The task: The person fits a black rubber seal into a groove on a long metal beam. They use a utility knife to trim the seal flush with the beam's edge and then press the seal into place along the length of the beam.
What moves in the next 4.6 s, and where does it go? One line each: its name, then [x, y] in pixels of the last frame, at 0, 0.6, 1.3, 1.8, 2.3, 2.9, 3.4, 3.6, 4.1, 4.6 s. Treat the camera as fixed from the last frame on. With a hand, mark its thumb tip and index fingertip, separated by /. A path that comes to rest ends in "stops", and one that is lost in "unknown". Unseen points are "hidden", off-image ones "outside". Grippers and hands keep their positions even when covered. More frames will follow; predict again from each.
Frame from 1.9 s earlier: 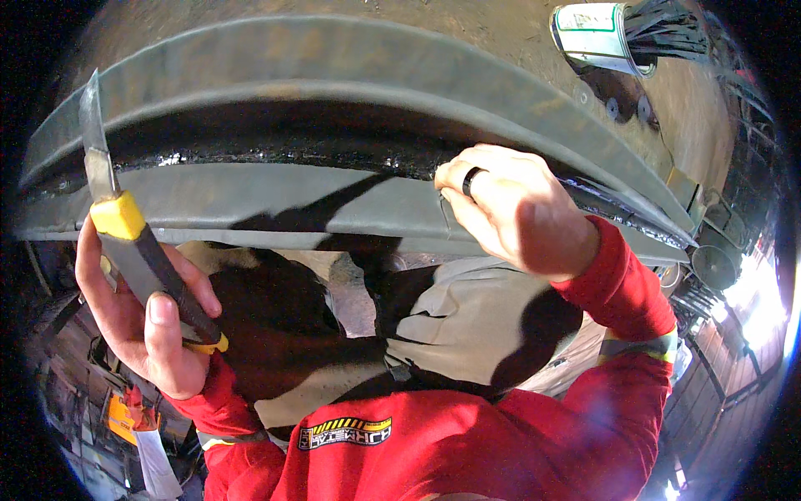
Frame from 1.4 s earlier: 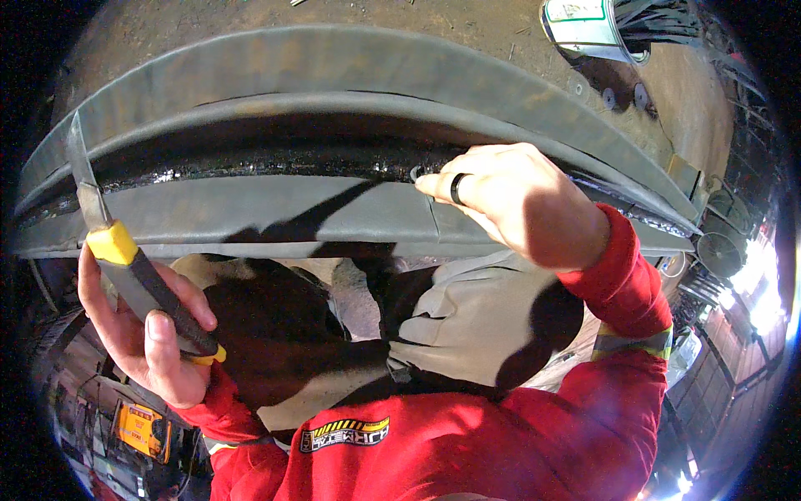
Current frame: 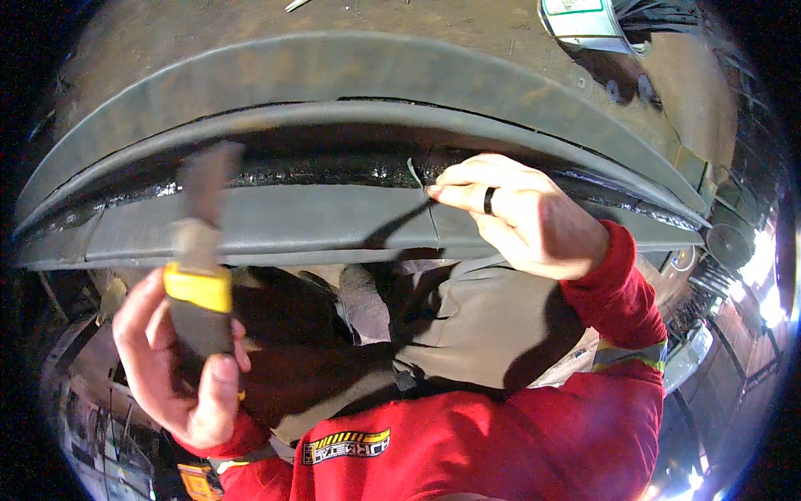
yellow and black utility knife: [200, 307] [391, 244] [395, 254] [406, 256] [414, 268] [278, 327] [250, 258] [243, 259] [243, 262] [169, 285]
thin rubber trimming: [417, 177] [404, 175] [404, 175] [404, 175] [404, 175] [400, 186] [404, 172] [409, 171] [402, 168] [406, 176]
left hand: [221, 359]/[152, 260] [375, 299]/[387, 209] [378, 305]/[386, 215] [392, 298]/[404, 212] [414, 309]/[415, 232] [262, 392]/[247, 275] [254, 300]/[213, 223] [243, 302]/[207, 227] [243, 300]/[194, 221] [181, 319]/[123, 242]
right hand: [478, 213]/[443, 194] [465, 261]/[439, 204] [457, 256]/[441, 204] [454, 262]/[451, 217] [452, 251]/[437, 202] [436, 205]/[433, 199] [439, 195]/[432, 183] [436, 184]/[440, 169] [432, 188]/[431, 181] [441, 210]/[438, 202]

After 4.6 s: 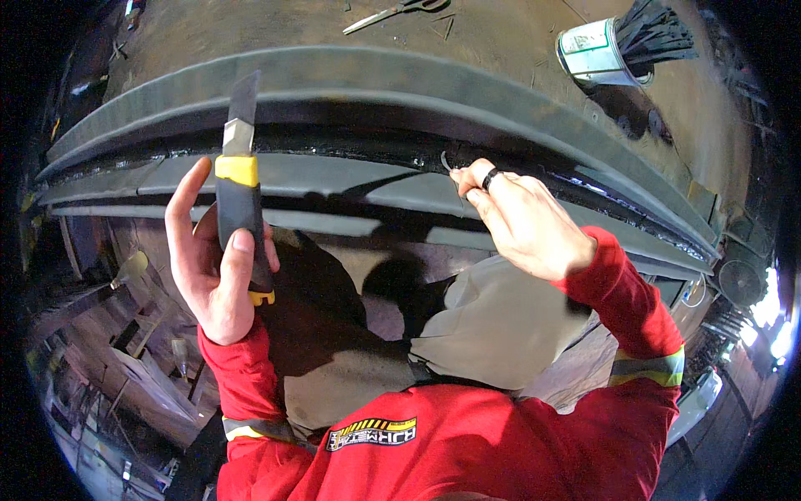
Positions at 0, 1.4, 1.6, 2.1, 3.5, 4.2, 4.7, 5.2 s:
yellow and black utility knife: [239, 200] [135, 292] [134, 299] [143, 298] [153, 261] [163, 244] [166, 243] [169, 241]
left hand: [244, 226]/[204, 159] [144, 290]/[134, 278] [141, 296]/[132, 286] [149, 298]/[141, 284] [153, 258]/[151, 252] [165, 238]/[161, 233] [170, 236]/[167, 230] [175, 233]/[171, 229]
right hand: [473, 191]/[471, 187] [478, 137]/[481, 126] [429, 196]/[424, 188] [252, 138]/[259, 119] [192, 146]/[206, 121] [173, 180]/[178, 160] [170, 177]/[173, 157] [174, 190]/[168, 174]

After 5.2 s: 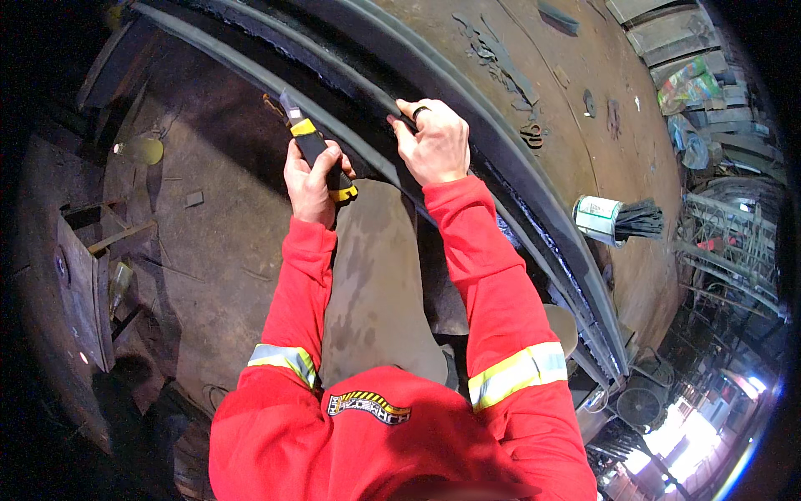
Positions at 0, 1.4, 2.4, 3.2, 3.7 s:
yellow and black utility knife: [312, 147] [270, 158] [451, 207] [591, 289] [572, 288]
left hand: [334, 147]/[322, 140] [291, 147]/[289, 139] [457, 191]/[468, 194] [582, 307]/[606, 270] [566, 286]/[580, 285]
right hand: [394, 122]/[402, 107] [477, 207]/[479, 206] [507, 242]/[510, 241] [498, 279]/[518, 265] [448, 297]/[460, 279]

